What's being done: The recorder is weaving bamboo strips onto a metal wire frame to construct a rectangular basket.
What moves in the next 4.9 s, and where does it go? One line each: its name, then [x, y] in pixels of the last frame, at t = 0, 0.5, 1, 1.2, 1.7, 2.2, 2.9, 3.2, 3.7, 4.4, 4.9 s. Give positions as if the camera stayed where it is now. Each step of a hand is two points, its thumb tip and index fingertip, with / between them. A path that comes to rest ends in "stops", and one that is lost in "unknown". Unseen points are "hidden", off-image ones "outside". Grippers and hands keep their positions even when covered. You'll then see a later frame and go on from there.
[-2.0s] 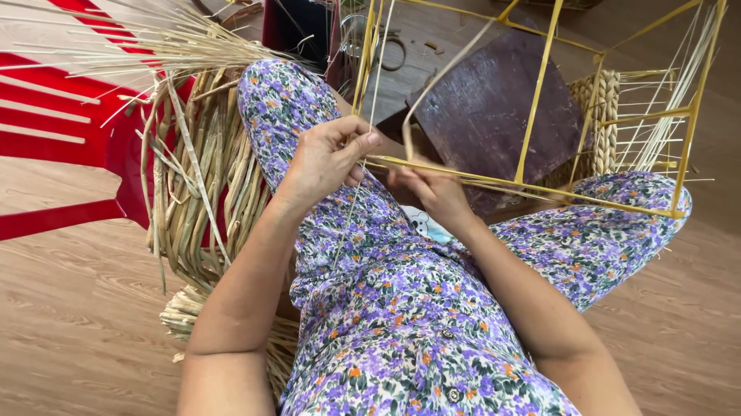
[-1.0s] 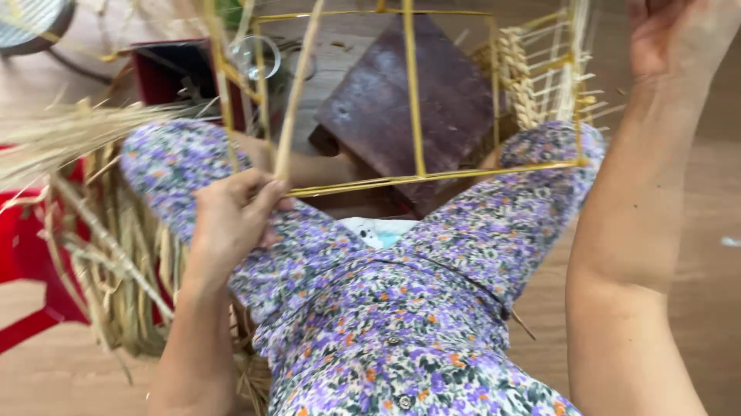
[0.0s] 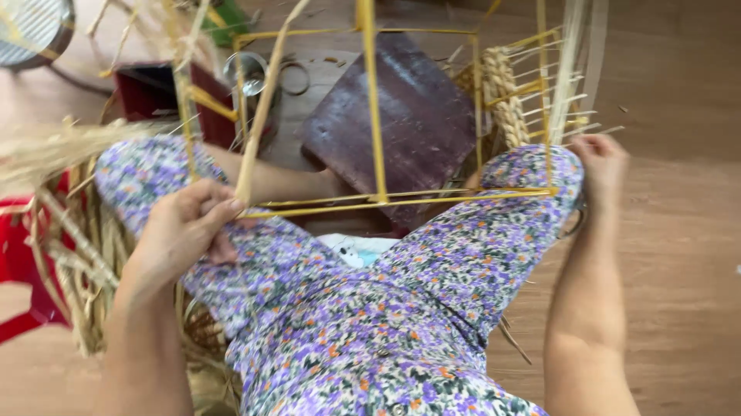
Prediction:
yellow wire basket frame: [373, 92] [380, 108] [363, 102] [360, 103] [356, 104] [359, 109] [371, 108] [368, 107] [369, 109] [374, 106] [377, 103]
flat tan fiber strip: [266, 92] [264, 103] [253, 111] [248, 110] [246, 120] [248, 114] [286, 140] [319, 231] [273, 100] [333, 216] [322, 65]
thin pale bamboo stick: [188, 116] [235, 161] [235, 158] [231, 157] [233, 160] [233, 160] [242, 155] [238, 153] [236, 156] [240, 152] [235, 142]
thin pale bamboo stick: [596, 64] [562, 88] [291, 129] [263, 145] [260, 153] [258, 151] [257, 145] [248, 145] [251, 143] [255, 141] [256, 131]
left hand: [237, 202]/[240, 206] [248, 179]/[248, 181] [250, 170]/[250, 172] [249, 170]/[249, 173] [249, 169]/[246, 171] [248, 170]/[245, 169] [256, 177]/[267, 182] [253, 176]/[262, 181] [267, 180]/[259, 183] [261, 172]/[268, 183] [264, 183]/[258, 152]
right hand: [577, 140]/[579, 139] [574, 55]/[565, 62] [291, 100]/[294, 107] [265, 131]/[271, 139] [261, 136]/[270, 137] [265, 151]/[266, 155] [294, 179]/[292, 179] [315, 227]/[321, 236] [326, 179]/[313, 191] [339, 218]/[332, 229] [351, 58]/[317, 62]

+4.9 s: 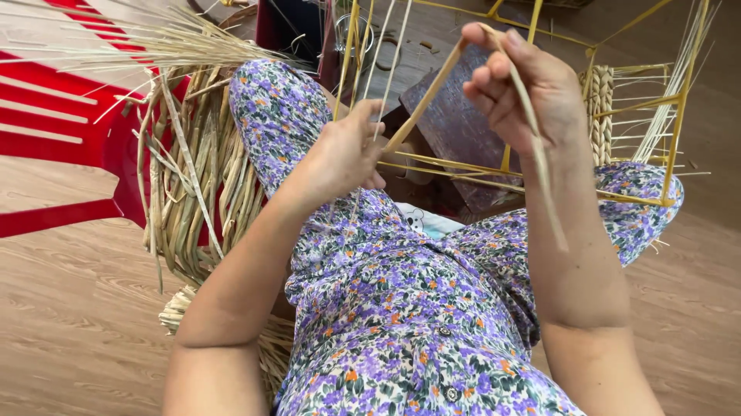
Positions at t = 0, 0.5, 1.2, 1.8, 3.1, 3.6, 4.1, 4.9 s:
yellow wire basket frame: [521, 83] [498, 69] [480, 63] [486, 58] [489, 62] [494, 62] [510, 87] [496, 88]
flat tan fiber strip: [484, 32] [426, 49] [426, 38] [427, 34] [427, 43] [427, 40] [441, 57] [397, 78]
thin pale bamboo stick: [365, 92] [338, 66] [333, 42] [336, 38] [337, 46] [339, 41] [351, 93] [346, 99]
thin pale bamboo stick: [388, 87] [364, 137] [334, 200] [336, 215] [335, 218] [338, 218] [371, 89] [368, 107]
thin pale bamboo stick: hidden hidden hidden [659, 119] [664, 129] outside [666, 109] [412, 86]
left hand: [381, 139]/[380, 108] [366, 156]/[366, 164] [349, 149]/[350, 161] [354, 144]/[353, 156] [358, 145]/[356, 155] [360, 142]/[358, 152] [381, 139]/[380, 141] [380, 128]/[379, 129]
right hand: [520, 31]/[478, 29] outside [641, 189]/[637, 188] [628, 196]/[628, 198] [658, 214]/[657, 215] outside outside [417, 44]/[413, 54]

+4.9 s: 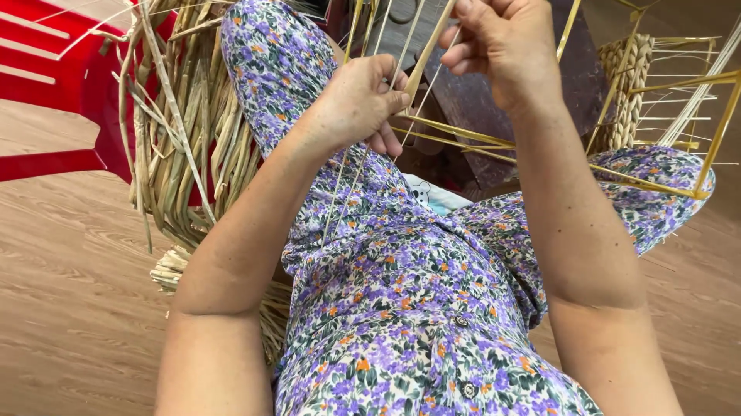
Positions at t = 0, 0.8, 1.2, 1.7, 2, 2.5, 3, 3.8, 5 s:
yellow wire basket frame: [550, 58] [549, 55] [559, 57] [575, 57] [569, 53] [568, 53] [568, 53] [577, 49] [544, 14]
flat tan fiber strip: [435, 37] [439, 26] [435, 47] [462, 157] [480, 22] [459, 163] [538, 23] [443, 169] outside
thin pale bamboo stick: [373, 58] [367, 48] [379, 50] [388, 50] [382, 52] [383, 44] [380, 51] [387, 37] outside
thin pale bamboo stick: [397, 69] [400, 49] [407, 53] [424, 54] [416, 52] [412, 52] [417, 55] [423, 43] outside
thin pale bamboo stick: [449, 49] [430, 71] [439, 69] [439, 62] [431, 60] [428, 54] [436, 57] [451, 51] [403, 31]
left hand: [408, 95]/[407, 96] [402, 93]/[398, 88] [401, 100]/[417, 108] [422, 117]/[421, 110] [429, 108]/[415, 111] [425, 108]/[412, 106] [434, 114]/[416, 104] [403, 101]/[402, 70] [408, 121]/[401, 134]
right hand: outside/[455, 9] [457, 142]/[443, 148] [407, 103]/[406, 87] [461, 159]/[450, 174] [521, 120]/[484, 133] [448, 161]/[439, 164] [503, 136]/[474, 140] [440, 170]/[431, 163] [643, 186]/[643, 179]

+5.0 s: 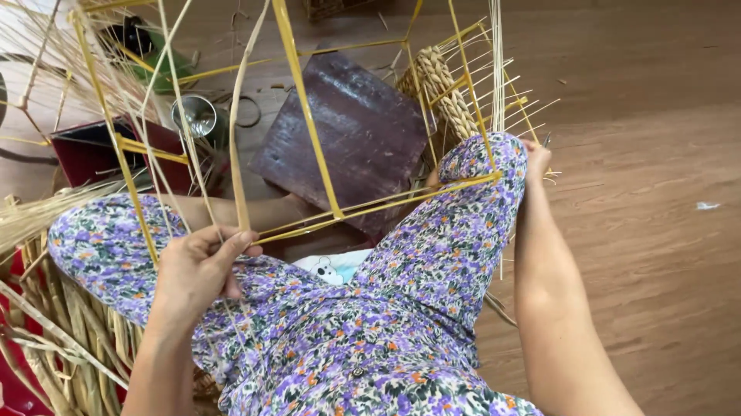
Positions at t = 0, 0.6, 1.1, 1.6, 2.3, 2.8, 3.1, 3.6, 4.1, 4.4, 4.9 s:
yellow wire basket frame: [306, 102] [301, 102] [303, 106] [316, 125] [303, 139] [306, 136] [305, 131] [317, 125] [309, 129] stops
flat tan fiber strip: [235, 106] [230, 107] [227, 113] [228, 136] [223, 158] [225, 155] [226, 156] [289, 215] [299, 233] [270, 126] [273, 141]
thin pale bamboo stick: [147, 144] [145, 146] [147, 159] [174, 189] [174, 200] [175, 194] [173, 189] [184, 184] [176, 188] stops
thin pale bamboo stick: [190, 139] [187, 140] [200, 143] [183, 180] [189, 187] [189, 185] [185, 181] [195, 177] stops
thin pale bamboo stick: [199, 173] [199, 175] [172, 197] [223, 171] [225, 181] [225, 174] [223, 171] [234, 164] [226, 170] [229, 167] [233, 164]
thin pale bamboo stick: hidden [512, 65] [689, 92] [523, 117] [256, 156] [249, 172] [249, 176] [259, 170] [242, 175] stops
left hand: [247, 235]/[253, 244] [240, 233]/[246, 238] [241, 228]/[248, 228] [251, 209]/[251, 214] [243, 204]/[246, 205] [242, 206]/[243, 206] [239, 209]/[236, 200] [250, 207]/[262, 208] [260, 229]/[256, 214] [259, 212]/[253, 218] [255, 210]/[257, 219]
right hand: [518, 145]/[515, 139] [511, 148]/[505, 148] [678, 104]/[666, 103] unknown

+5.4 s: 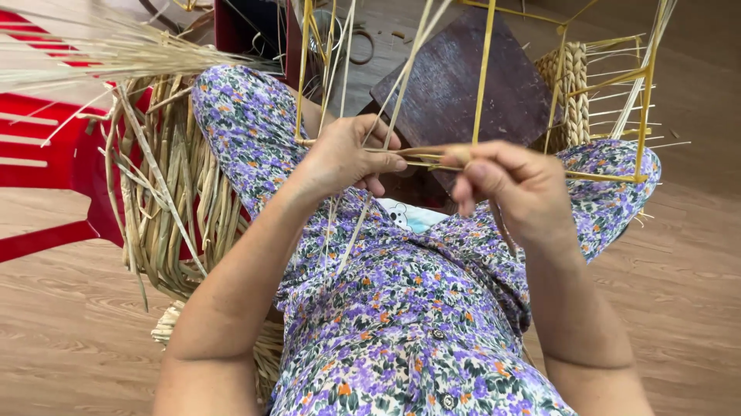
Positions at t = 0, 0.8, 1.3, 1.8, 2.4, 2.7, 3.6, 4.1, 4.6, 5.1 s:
yellow wire basket frame: [483, 75] [478, 74] [483, 74] [477, 52] [461, 34] [461, 36] [480, 69] [468, 79] [470, 80] [474, 72]
flat tan fiber strip: [465, 156] [440, 101] [479, 173] [421, 39] [415, 42] [418, 39] [410, 57] [398, 64] [401, 70] [410, 63]
thin pale bamboo stick: [326, 87] [324, 84] [328, 80] [322, 57] [313, 28] [313, 40] [317, 75] [315, 92] [315, 93] [322, 87]
thin pale bamboo stick: [344, 87] [341, 84] [343, 81] [352, 64] [361, 46] [364, 51] [359, 74] [330, 89] [331, 91] [336, 85]
thin pale bamboo stick: [391, 90] [390, 88] [393, 82] [382, 73] [360, 64] [366, 63] [365, 76] [364, 84] [364, 87] [367, 79]
thin pale bamboo stick: [401, 98] [402, 97] [389, 88] [371, 63] [360, 91] [365, 93] [398, 92] [391, 101] [390, 103] [399, 91]
thin pale bamboo stick: hidden hidden hidden hidden hidden [627, 99] [535, 87] [432, 74] [410, 113] [415, 105]
left hand: [401, 158]/[394, 150] [385, 144]/[383, 137] [394, 131]/[389, 134] [398, 143]/[393, 146] [383, 149]/[379, 158] [385, 148]/[380, 157] [401, 124]/[400, 131] [396, 124]/[395, 132] [398, 120]/[393, 127] [397, 120]/[391, 116]
right hand: [479, 162]/[454, 162] [400, 164]/[393, 148] [475, 180]/[484, 175] outside/[676, 21] [605, 161]/[599, 162] [602, 171]/[601, 172] unknown

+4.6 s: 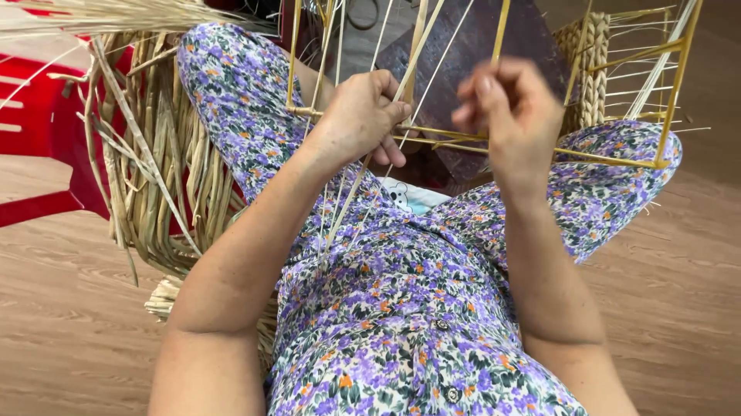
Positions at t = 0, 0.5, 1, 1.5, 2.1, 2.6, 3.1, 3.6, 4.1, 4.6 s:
yellow wire basket frame: [492, 60] [497, 51] [498, 47] [498, 46] [503, 46] [507, 48] [503, 48] [511, 48] [508, 45] [503, 47]
flat tan fiber strip: [416, 46] [426, 39] [424, 41] [397, 64] [458, 158] [469, 46] [430, 142] [501, 154] [484, 84] [430, 150]
thin pale bamboo stick: [321, 69] [329, 62] [327, 63] [329, 61] [331, 63] [334, 62] [332, 63] [340, 65] [333, 64] [331, 64]
thin pale bamboo stick: [338, 67] [343, 60] [345, 59] [344, 57] [349, 59] [351, 60] [348, 61] [355, 62] [349, 61] [346, 63]
thin pale bamboo stick: [374, 64] [378, 55] [378, 56] [378, 59] [385, 57] [389, 60] stops
thin pale bamboo stick: [402, 83] [412, 69] [411, 69] [408, 70] [420, 69] [422, 71] [426, 73] [437, 73] [428, 69] [423, 73]
thin pale bamboo stick: [424, 95] [430, 86] [438, 88] [442, 87] [426, 82] [431, 81] [425, 82] [455, 81] [422, 72] [443, 80]
left hand: [410, 103]/[404, 109] [408, 102]/[402, 98] [409, 105]/[402, 101] [405, 108]/[413, 107] [420, 107]/[417, 118] [437, 120]/[419, 121] [425, 114]/[415, 131] [415, 106]/[416, 95] [438, 130]/[425, 124] [435, 119]/[422, 138]
right hand: [480, 82]/[473, 74] [406, 135]/[424, 78] [414, 119]/[420, 101] [402, 120]/[403, 89] [459, 155]/[451, 160] [502, 94]/[466, 100] [433, 150]/[426, 145] [495, 122]/[479, 126] [498, 83]/[476, 81] [431, 166]/[434, 144]

